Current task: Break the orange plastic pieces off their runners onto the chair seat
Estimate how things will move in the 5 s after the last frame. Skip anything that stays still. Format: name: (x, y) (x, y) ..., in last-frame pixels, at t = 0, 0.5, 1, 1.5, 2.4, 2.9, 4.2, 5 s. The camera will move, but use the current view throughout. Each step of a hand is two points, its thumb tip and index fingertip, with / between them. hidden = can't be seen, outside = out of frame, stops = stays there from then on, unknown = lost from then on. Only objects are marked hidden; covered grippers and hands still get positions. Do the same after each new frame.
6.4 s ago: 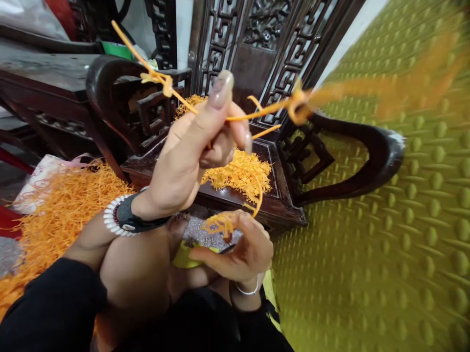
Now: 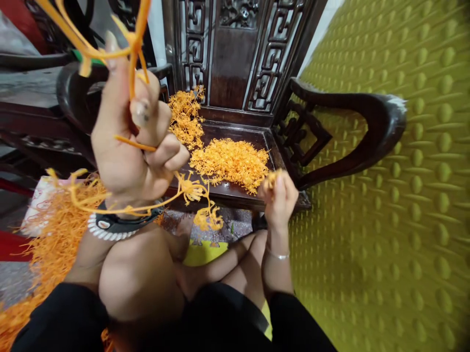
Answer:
long branched orange plastic runner: (134, 112) (159, 111) (152, 111) (218, 153) (219, 164) (177, 130) (206, 141) hidden
small orange plastic sprig: (270, 180) (252, 159) hidden hidden hidden hidden hidden hidden
small orange plastic sprig: (192, 189) (197, 189) (200, 186) (216, 210) (219, 224) (213, 224) (222, 258) hidden
left hand: (122, 61)/(136, 123) (134, 68)/(150, 127) (156, 83)/(151, 121) (234, 126)/(211, 161) (235, 131)/(218, 174) (179, 86)/(176, 134) (207, 108)/(205, 161) unknown
right hand: (274, 176)/(265, 190) (247, 161)/(244, 154) (238, 167)/(218, 177) unknown

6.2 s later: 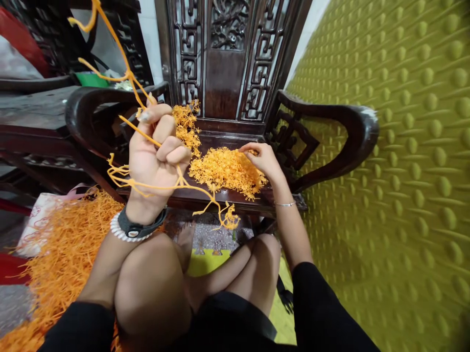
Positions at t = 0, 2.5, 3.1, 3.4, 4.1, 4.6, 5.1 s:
long branched orange plastic runner: (151, 122) (100, 136) (14, 217) hidden hidden hidden hidden
thin orange plastic runner: hidden hidden hidden hidden (57, 233) (97, 208) (126, 214)
left hand: (147, 95)/(144, 120) (58, 107)/(94, 145) (36, 202)/(27, 195) (90, 239)/(78, 239) (56, 226)/(75, 222) (82, 221)/(98, 204) (122, 220)/(135, 216)
right hand: (244, 153)/(238, 151) (200, 266)/(204, 287) (253, 175)/(251, 177) (241, 148)/(244, 156) (176, 191)/(172, 185) (144, 211)/(136, 198) (140, 194)/(143, 210)

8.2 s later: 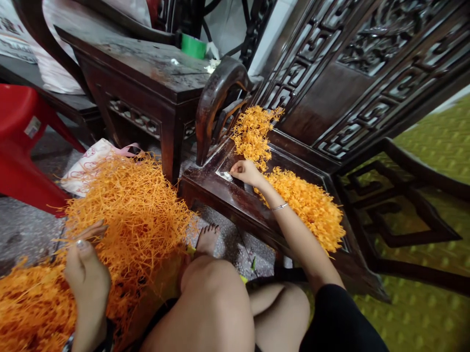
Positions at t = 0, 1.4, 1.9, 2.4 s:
tiny orange plastic stem fragment: (235, 171) (263, 187) hidden hidden
right hand: (232, 173)/(231, 174) (262, 192)/(265, 203) (148, 207)/(166, 211) (241, 252)/(233, 273)

